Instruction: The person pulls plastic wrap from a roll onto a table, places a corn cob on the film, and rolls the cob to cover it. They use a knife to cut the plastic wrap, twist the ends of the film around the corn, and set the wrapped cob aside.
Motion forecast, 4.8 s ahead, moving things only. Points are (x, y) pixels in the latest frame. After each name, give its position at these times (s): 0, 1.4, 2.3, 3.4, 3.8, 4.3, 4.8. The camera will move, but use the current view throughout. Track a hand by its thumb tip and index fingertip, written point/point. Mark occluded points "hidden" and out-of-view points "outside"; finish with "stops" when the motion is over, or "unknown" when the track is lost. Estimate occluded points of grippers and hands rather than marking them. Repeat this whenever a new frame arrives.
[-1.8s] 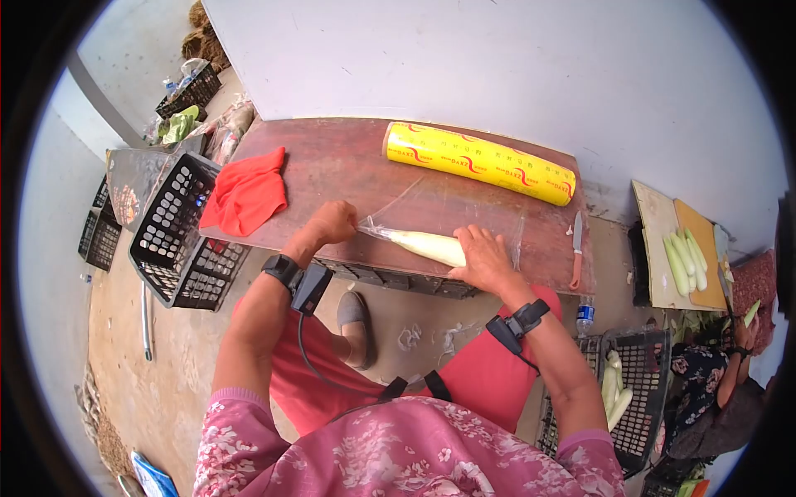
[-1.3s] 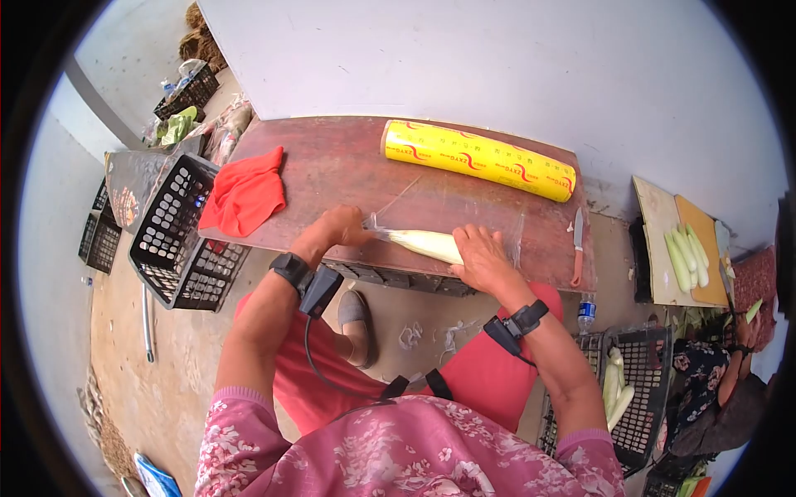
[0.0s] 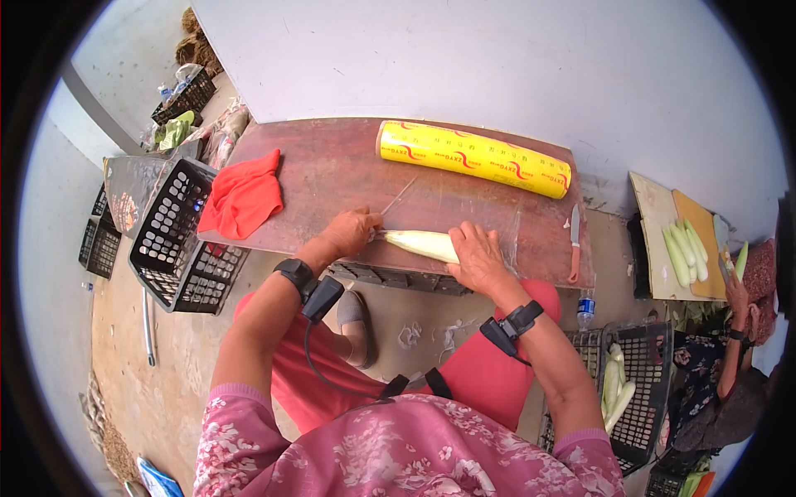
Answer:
left hand: (369, 230)/(376, 228) (356, 227)/(353, 225) (352, 222)/(353, 217) (381, 200)/(377, 196) (408, 224)/(399, 222) (393, 208)/(387, 205) (385, 210)/(378, 206)

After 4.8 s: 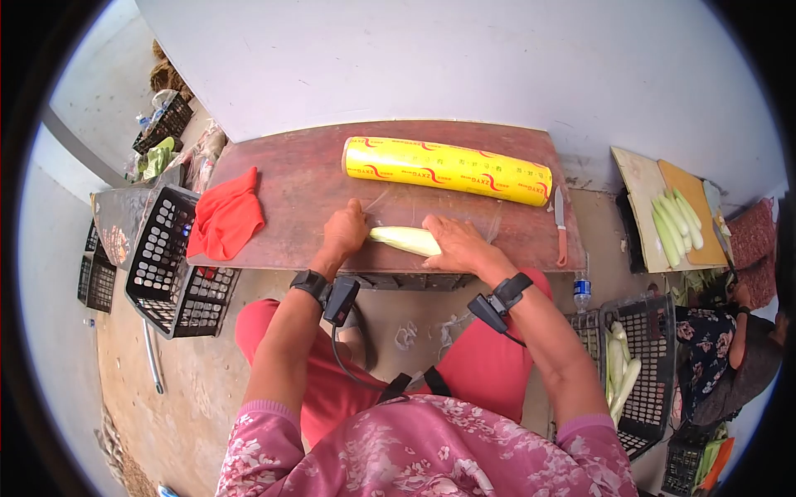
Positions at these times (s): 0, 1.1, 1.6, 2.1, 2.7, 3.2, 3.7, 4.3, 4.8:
pale husked corn cob: (419, 241) (420, 236) (429, 238) (437, 238) (438, 237) (433, 236) (425, 237) stops
left hand: (364, 215)/(356, 213) (377, 206)/(370, 199) (427, 258)/(426, 222) (428, 259)/(426, 224) (428, 256)/(427, 221) (459, 264)/(466, 226) (447, 263)/(453, 225) stops
right hand: (430, 262)/(431, 232) (428, 245)/(435, 231) (464, 258)/(459, 225) (500, 254)/(510, 252) (503, 254)/(510, 251) (512, 248)/(510, 244) (560, 264)/(562, 260) (508, 241)/(506, 239) (514, 248)/(516, 243)

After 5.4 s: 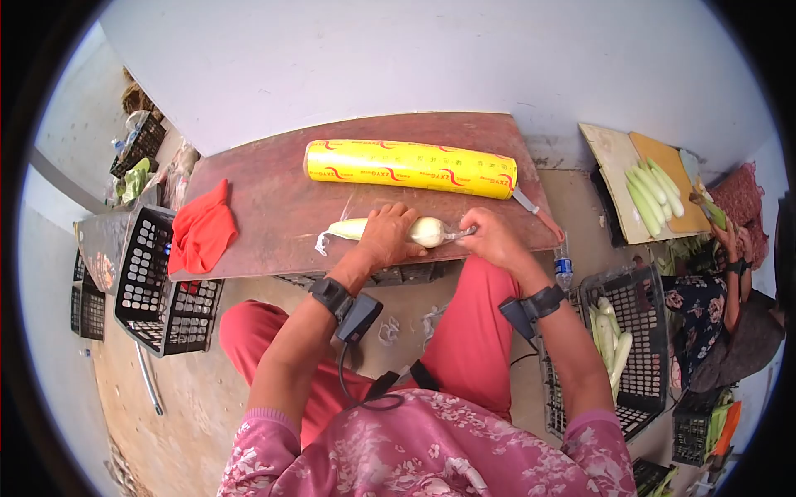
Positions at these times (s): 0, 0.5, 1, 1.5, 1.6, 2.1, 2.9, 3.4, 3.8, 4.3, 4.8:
left hand: (419, 252)/(416, 218) (412, 251)/(415, 217) (413, 254)/(416, 218) (414, 251)/(416, 218) (416, 250)/(417, 218) (426, 249)/(432, 211) (350, 211)/(343, 210) (353, 211)/(347, 213) (344, 206)/(343, 214) (339, 213)/(339, 223) (334, 209)/(338, 218)
right hand: (462, 242)/(467, 226) (460, 233)/(463, 228) (465, 242)/(468, 230) (466, 238)/(468, 231) (470, 237)/(473, 232) (472, 226)/(475, 212) (428, 253)/(424, 219) (403, 253)/(396, 215) (406, 246)/(397, 218) (406, 250)/(397, 219) (400, 250)/(401, 220)

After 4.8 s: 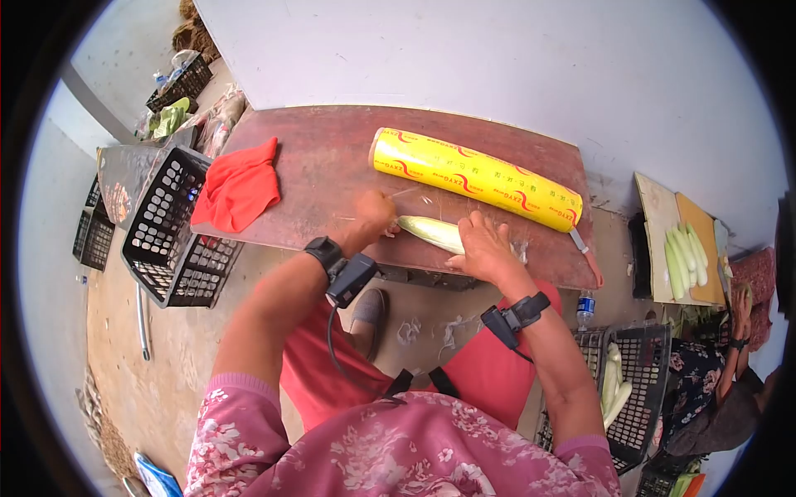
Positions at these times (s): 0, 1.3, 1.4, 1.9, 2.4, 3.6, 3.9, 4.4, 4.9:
pale husked corn cob: (446, 235) (441, 241) (443, 241) (454, 244) stops
left hand: (392, 200)/(393, 209) (375, 204)/(369, 202) (377, 205)/(372, 204) (397, 209)/(386, 200) (469, 272)/(472, 230) (497, 273)/(511, 247) (500, 273)/(511, 258) (504, 276)/(511, 259) (510, 271)/(517, 241)
right hand: (456, 260)/(464, 230) (455, 259)/(457, 236) (456, 258)/(457, 234) (459, 260)/(462, 237) (564, 256)/(569, 246) (539, 268)/(543, 266) (542, 274)/(547, 260) (538, 278)/(543, 276) (588, 264)/(595, 261)

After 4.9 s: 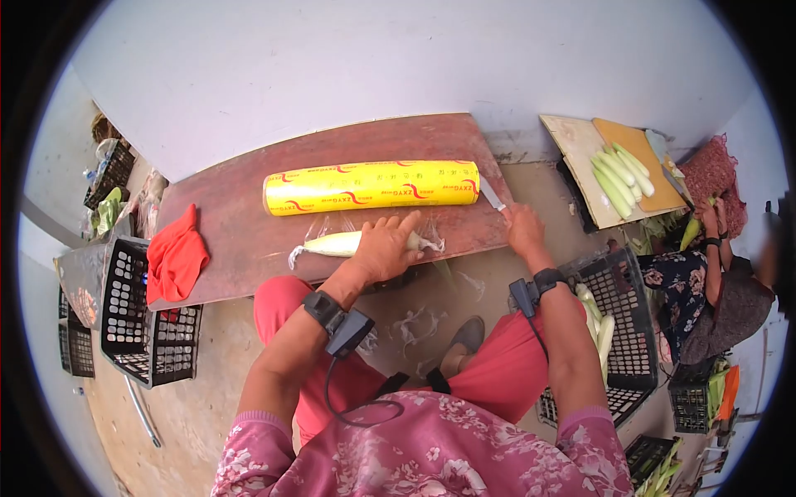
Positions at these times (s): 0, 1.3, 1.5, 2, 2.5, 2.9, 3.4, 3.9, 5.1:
knife with reddish handle: (502, 209) (429, 260) (424, 257) (445, 292) (441, 266) (432, 261) (431, 265) (437, 270) (456, 234)
left hand: (418, 252)/(416, 222) (414, 258)/(414, 233) (415, 258)/(415, 234) (411, 257)/(414, 235) (413, 257)/(415, 235) (415, 259)/(416, 235) stops
right hand: (506, 217)/(514, 213) (428, 301)/(434, 262) (427, 291)/(431, 261) (450, 329)/(450, 296) (433, 305)/(446, 265) (425, 303)/(435, 264) (425, 307)/(433, 268) (436, 304)/(439, 273) (457, 247)/(464, 244)

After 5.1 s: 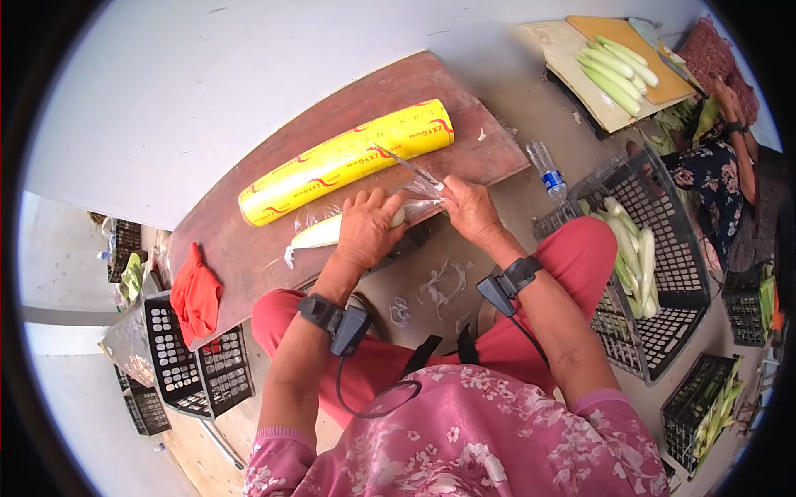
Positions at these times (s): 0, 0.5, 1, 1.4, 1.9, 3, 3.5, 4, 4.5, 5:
knife with reddish handle: (435, 184) (440, 187) (433, 189) (432, 213) (441, 210) (420, 222) (437, 216) (423, 222) (412, 215) (437, 239)
right hand: (445, 197)/(452, 191) (446, 196)/(447, 193) (440, 198)/(442, 188) (437, 245)/(438, 214) (455, 241)/(446, 211) (428, 263)/(426, 222) (448, 257)/(444, 219) (429, 262)/(428, 221) (424, 253)/(422, 216) (454, 280)/(445, 239)

